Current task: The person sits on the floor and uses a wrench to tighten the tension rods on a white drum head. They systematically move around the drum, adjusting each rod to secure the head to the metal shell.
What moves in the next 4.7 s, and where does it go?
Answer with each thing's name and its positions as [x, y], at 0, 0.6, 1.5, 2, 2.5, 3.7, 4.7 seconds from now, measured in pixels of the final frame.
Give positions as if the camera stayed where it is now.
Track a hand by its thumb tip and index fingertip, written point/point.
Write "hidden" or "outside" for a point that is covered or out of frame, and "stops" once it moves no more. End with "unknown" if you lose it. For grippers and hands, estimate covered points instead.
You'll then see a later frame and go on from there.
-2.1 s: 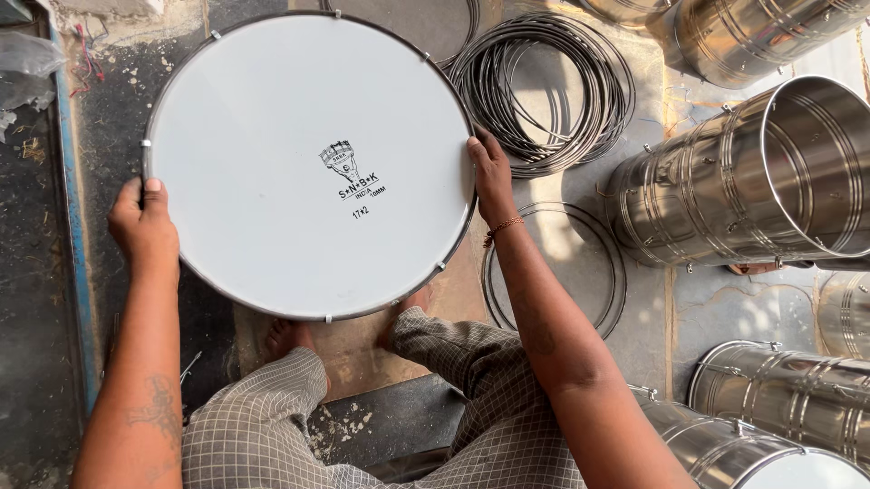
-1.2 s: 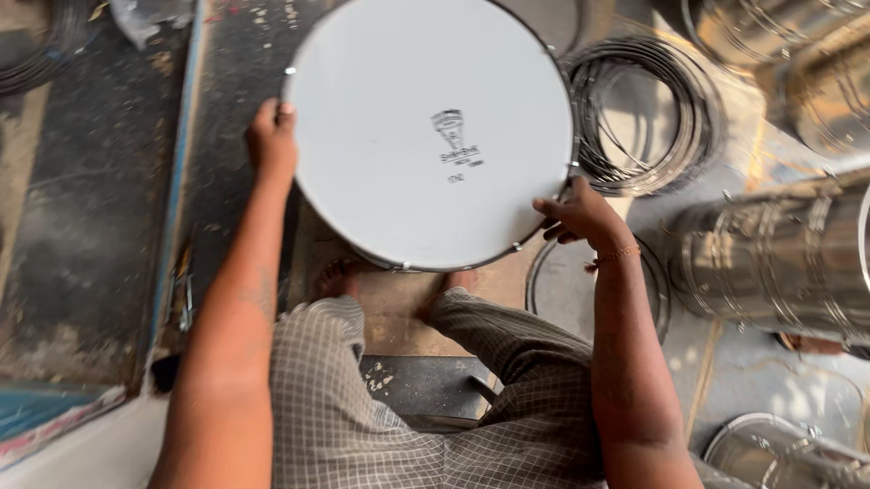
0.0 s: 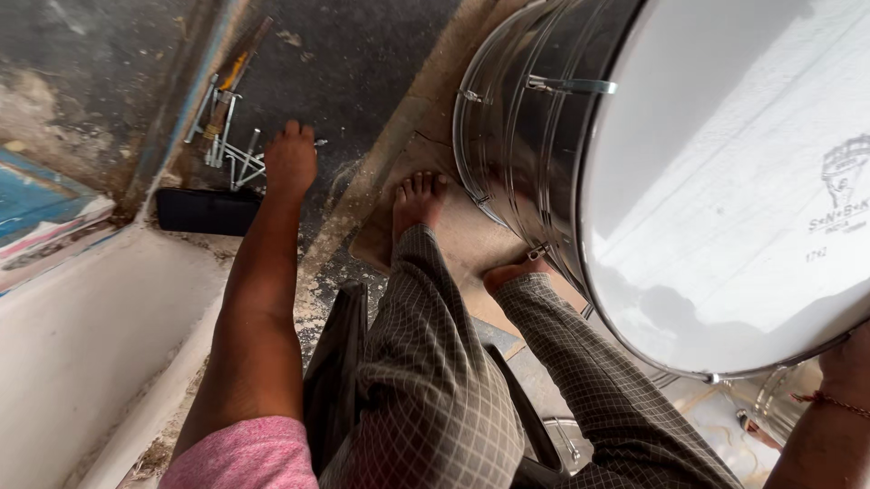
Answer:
steel drum with white head: [693, 170] [723, 206] [757, 148] [785, 172] outside stops
hooked metal tension rod: [302, 144] [337, 96] [488, 111] [603, 280] [775, 300] [787, 211] [839, 198]
left hand: [308, 149]/[303, 139] [331, 55]/[323, 35] [580, 53]/[546, 33] [666, 279]/[718, 236] [791, 293]/[815, 266] [811, 215]/[784, 210] [862, 223]/[823, 210]
right hand: outside/[847, 276] outside/[863, 295] [770, 289]/[740, 285] [848, 271]/[869, 256] [776, 329]/[766, 312] [733, 278]/[772, 264] [752, 270]/[787, 254]

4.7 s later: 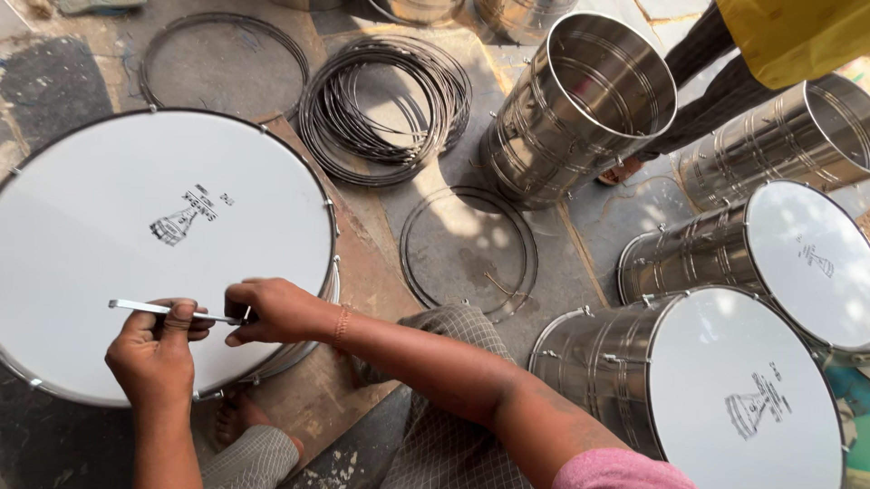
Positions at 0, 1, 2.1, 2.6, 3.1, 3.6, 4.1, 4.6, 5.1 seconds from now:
steel drum with white head: [163, 255] [163, 255] [177, 272] [221, 256] [150, 279] [142, 273] stops
hooked metal tension rod: [177, 312] [187, 327] hidden [356, 279] [302, 270] [328, 248] [336, 261] [322, 268] hidden
left hand: [192, 305]/[192, 312] [199, 313]/[199, 317] [62, 363]/[10, 377] [116, 357]/[107, 365] [243, 336]/[223, 327] [271, 281]/[252, 274] [250, 288]/[235, 280] [261, 290]/[248, 284] [346, 220]/[309, 182]
right hand: [231, 344]/[237, 314] [235, 365]/[247, 329] [326, 245]/[335, 248] [350, 243]/[359, 250] [290, 240]/[301, 246] [334, 227]/[336, 224] [337, 253]/[344, 245] [330, 268]/[333, 256] [340, 279]/[349, 271]

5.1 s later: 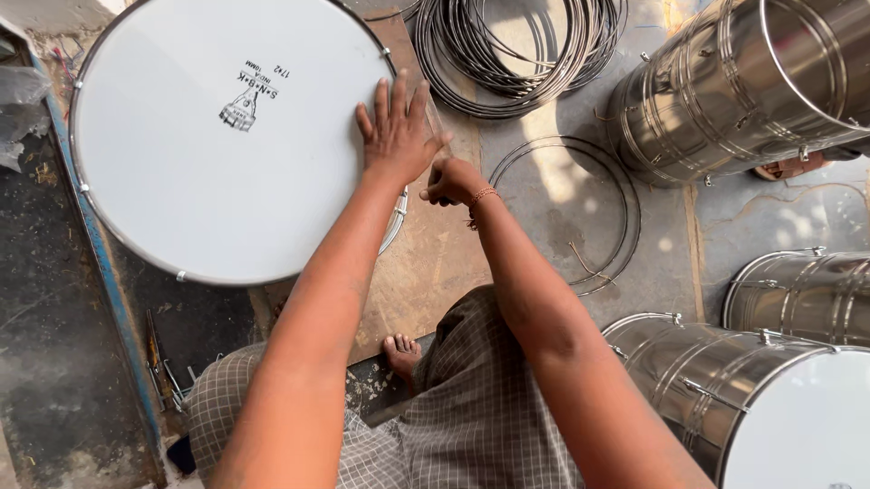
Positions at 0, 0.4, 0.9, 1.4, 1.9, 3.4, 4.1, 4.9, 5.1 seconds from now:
left hand: [452, 133]/[423, 77] [444, 146]/[427, 95] [439, 143]/[425, 102] [436, 143]/[424, 105] [433, 143]/[423, 106] [426, 134]/[421, 97] [407, 133]/[415, 99] [400, 132]/[393, 99] [400, 137]/[393, 106]
right hand: [426, 194]/[437, 189] [413, 207]/[418, 195] [401, 197]/[413, 178] [402, 197]/[413, 180] [410, 197]/[412, 177] [400, 198]/[406, 176] [409, 196]/[408, 196] [389, 189]/[383, 183] [395, 229]/[393, 211]

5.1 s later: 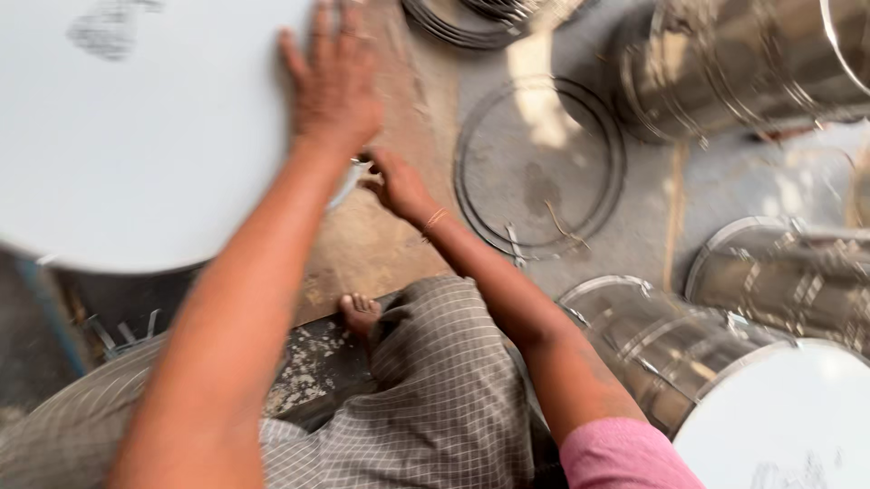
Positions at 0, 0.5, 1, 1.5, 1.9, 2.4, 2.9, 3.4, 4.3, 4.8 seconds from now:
small steel wrench: [515, 246] [507, 232] [496, 212] [479, 182] [401, 226] [380, 218] [377, 217] [375, 216] [385, 215] [429, 177]
left hand: [375, 80]/[369, 37] [384, 70]/[380, 36] [389, 70]/[388, 30] [398, 114]/[420, 75] [407, 126]/[408, 46] [407, 127]/[408, 50] [407, 126]/[413, 48] [395, 115]/[403, 43] [389, 123]/[406, 49] [391, 123]/[410, 52]
right hand: [369, 185]/[368, 165] [532, 219]/[539, 207] [541, 197]/[551, 196] [482, 189]/[483, 158] [400, 216]/[394, 206] [381, 200]/[376, 193] [418, 160]/[426, 167] [376, 204]/[374, 206] [383, 198]/[378, 200] [433, 178]/[435, 187]

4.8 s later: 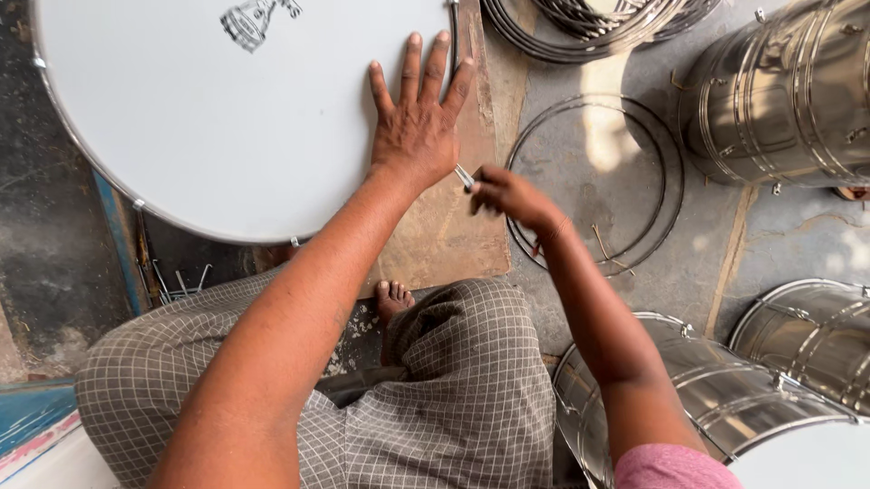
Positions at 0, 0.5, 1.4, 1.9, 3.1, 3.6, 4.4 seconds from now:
small steel wrench: [470, 183] [423, 213] [407, 203] [410, 211] [459, 203] [449, 206] [510, 190]
left hand: [437, 125]/[465, 56] [434, 120]/[464, 52] [435, 125]/[464, 57] [437, 127]/[464, 58] [434, 123]/[461, 51] [465, 125]/[488, 49] [445, 114]/[485, 20]
right hand: [471, 184]/[471, 193] [420, 204]/[416, 205] [410, 184]/[406, 179] [414, 197]/[409, 193] [459, 209]/[461, 210] [445, 204]/[438, 199] [501, 191]/[496, 180]

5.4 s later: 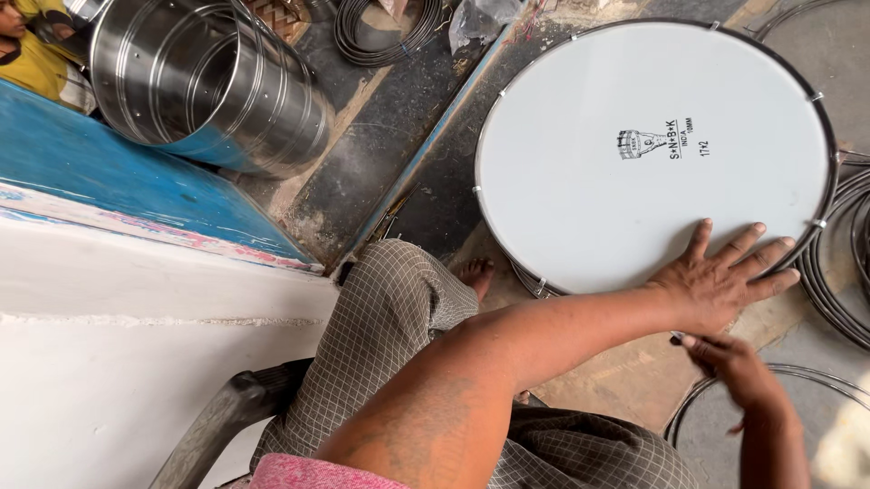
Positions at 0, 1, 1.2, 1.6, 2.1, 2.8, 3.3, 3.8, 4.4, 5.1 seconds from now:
steel drum with white head: [655, 160] [635, 217] [640, 213] [674, 202] [644, 170] [720, 180] stops
small steel wrench: [691, 345] [768, 362] [707, 345] [698, 345] [760, 290] [724, 361] [622, 348] [624, 348] [627, 348] [606, 337]
left hand: [734, 301]/[798, 273] [599, 333]/[630, 258] [571, 338]/[618, 262] [540, 154]/[531, 163] [510, 191]/[506, 200] [671, 235]/[646, 228] [740, 328]/[784, 260] [725, 320]/[781, 265] [718, 304]/[775, 261] [721, 303]/[774, 263]
right hand: [685, 337]/[678, 338] [766, 345]/[761, 354] [701, 332]/[706, 348] [691, 332]/[681, 343] [736, 283]/[728, 290] [709, 360]/[711, 352] [618, 346]/[616, 346] [658, 334]/[660, 344] [625, 340]/[617, 346] [608, 332]/[605, 323]

